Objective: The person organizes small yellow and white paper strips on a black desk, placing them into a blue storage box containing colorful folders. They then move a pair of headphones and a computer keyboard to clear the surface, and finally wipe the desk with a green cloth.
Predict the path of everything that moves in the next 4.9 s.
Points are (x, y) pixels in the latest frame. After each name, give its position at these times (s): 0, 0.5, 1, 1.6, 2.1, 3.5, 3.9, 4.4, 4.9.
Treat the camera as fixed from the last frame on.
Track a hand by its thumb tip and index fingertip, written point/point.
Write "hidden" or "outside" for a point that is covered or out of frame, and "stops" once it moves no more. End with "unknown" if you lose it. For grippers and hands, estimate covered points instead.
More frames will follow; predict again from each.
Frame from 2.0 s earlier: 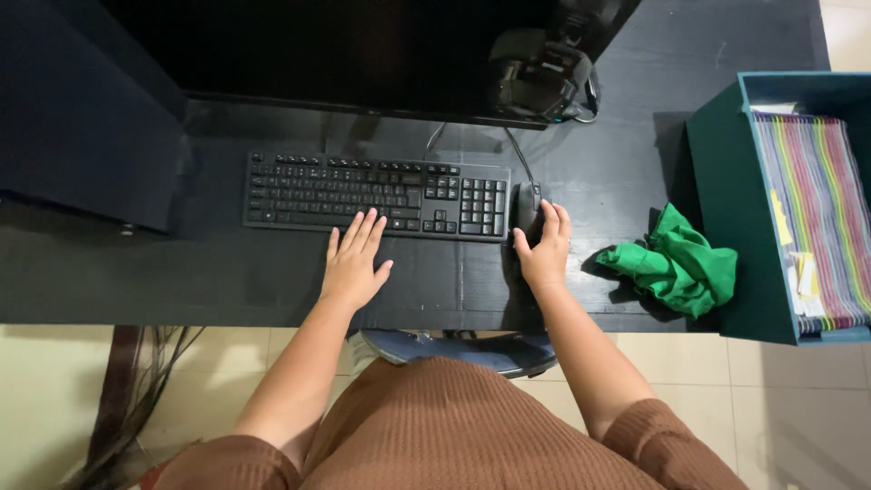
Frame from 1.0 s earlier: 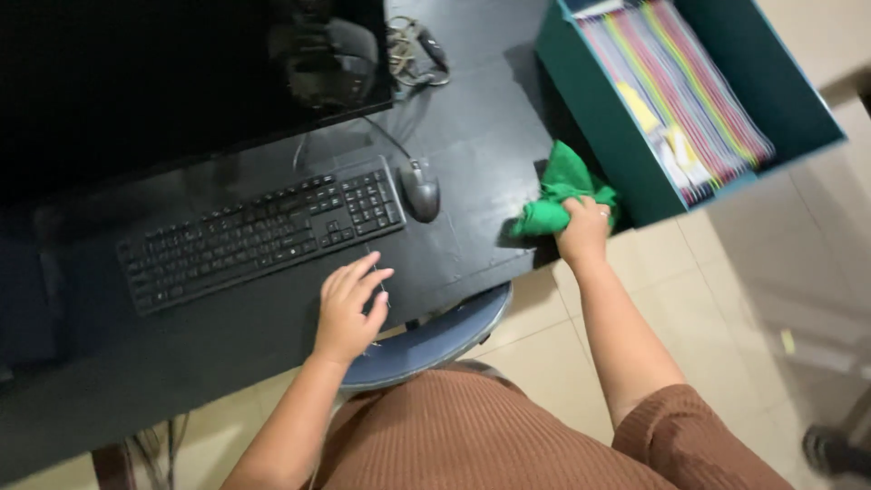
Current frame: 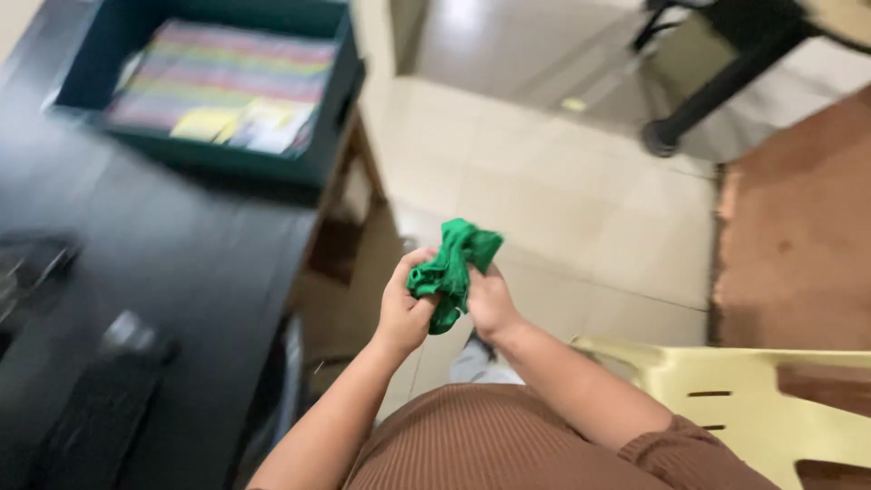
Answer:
green cloth: (452, 268) (588, 139) (634, 44) (829, 27) outside outside outside outside outside
left hand: (437, 288)/(435, 252) (537, 113)/(586, 120) outside/(648, 16) outside outside outside outside outside outside
right hand: (460, 260)/(447, 253) (605, 147)/(617, 112) (634, 68)/(645, 42) (820, 36)/(853, 47) outside outside outside outside outside

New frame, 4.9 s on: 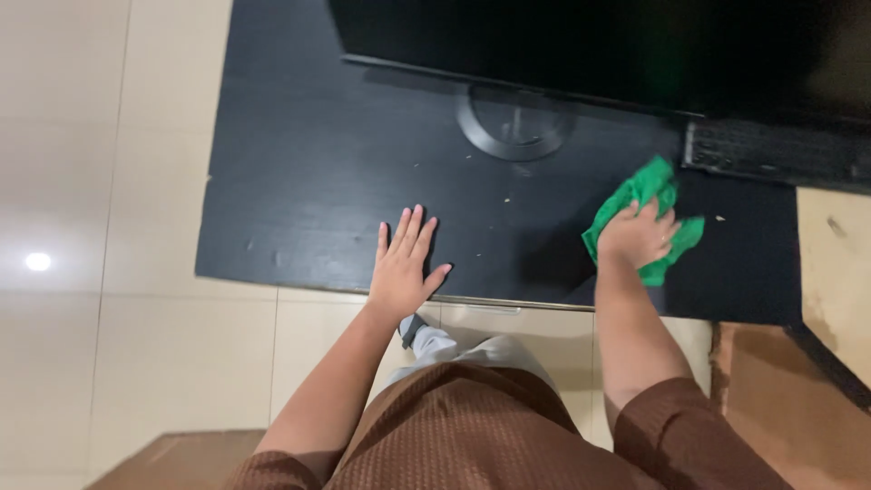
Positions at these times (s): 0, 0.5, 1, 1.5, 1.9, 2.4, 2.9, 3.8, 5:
green cloth: (642, 218) (646, 192) (743, 232) (710, 269) (811, 309) (605, 317) (698, 306) (741, 236) outside
left hand: (448, 266)/(433, 219) (478, 252)/(465, 206) (471, 247)/(458, 205) (660, 283)/(667, 243) (648, 297)/(648, 265) (644, 333)/(611, 248) (711, 317)/(681, 275) (728, 346)/(688, 308) outside
right hand: (618, 202)/(637, 186) (622, 182)/(649, 165) (716, 222)/(738, 206) (690, 286)/(691, 261) (792, 289)/(828, 281) (588, 297)/(595, 270) (696, 338)/(725, 283) (735, 273)/(739, 243) outside

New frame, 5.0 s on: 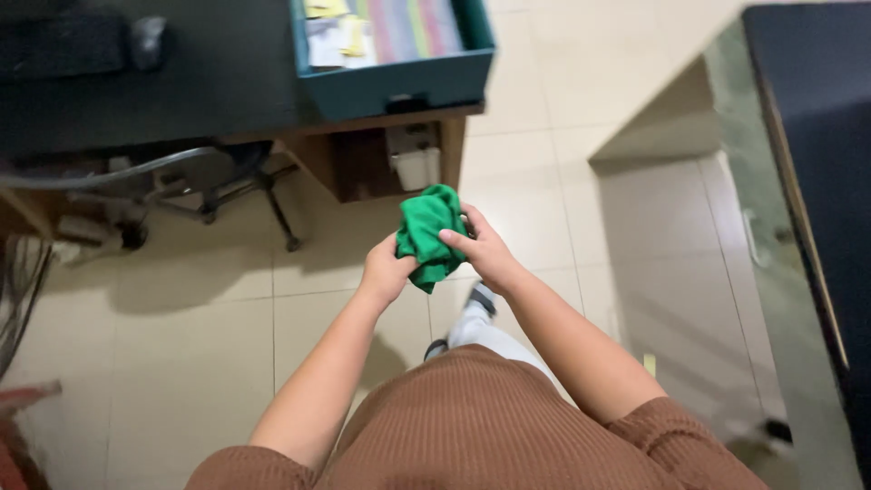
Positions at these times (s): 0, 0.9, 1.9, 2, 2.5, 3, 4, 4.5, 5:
green cloth: (430, 234) (259, 87) (272, 40) (272, 40) hidden hidden hidden hidden hidden
left hand: (419, 256)/(418, 235) (275, 101)/(245, 96) (398, 100)/(408, 45) (449, 128)/(466, 79) (692, 260)/(743, 227) (809, 318)/outside outside outside outside
right hand: (444, 233)/(448, 203) (312, 60)/(324, 19) (437, 115)/(491, 75) (479, 141)/(538, 107) (749, 306)/(849, 309) (859, 409)/outside outside outside outside

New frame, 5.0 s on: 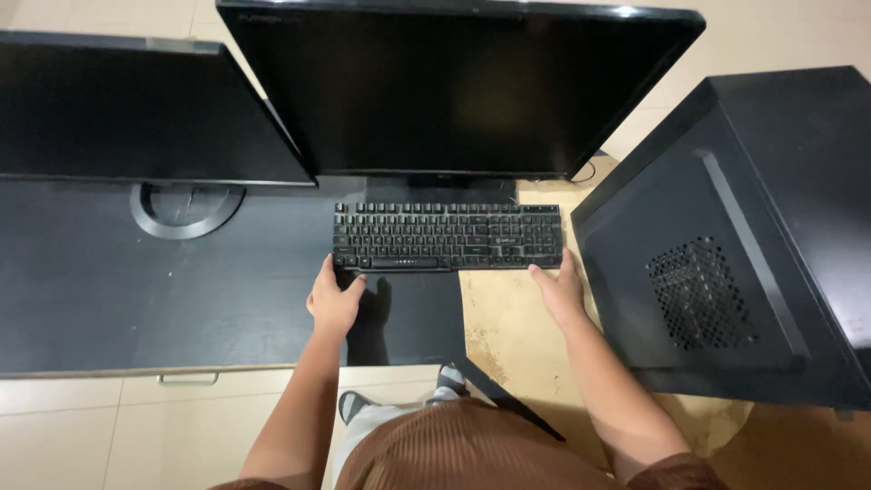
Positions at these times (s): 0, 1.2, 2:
dusty black keyboard: (446, 237) (446, 239) (425, 265)
left hand: (362, 277)/(327, 255) (365, 294)/(326, 258) (197, 411)/(180, 364)
right hand: (531, 269)/(568, 248) (490, 264)/(528, 224) (254, 379)/(257, 332)

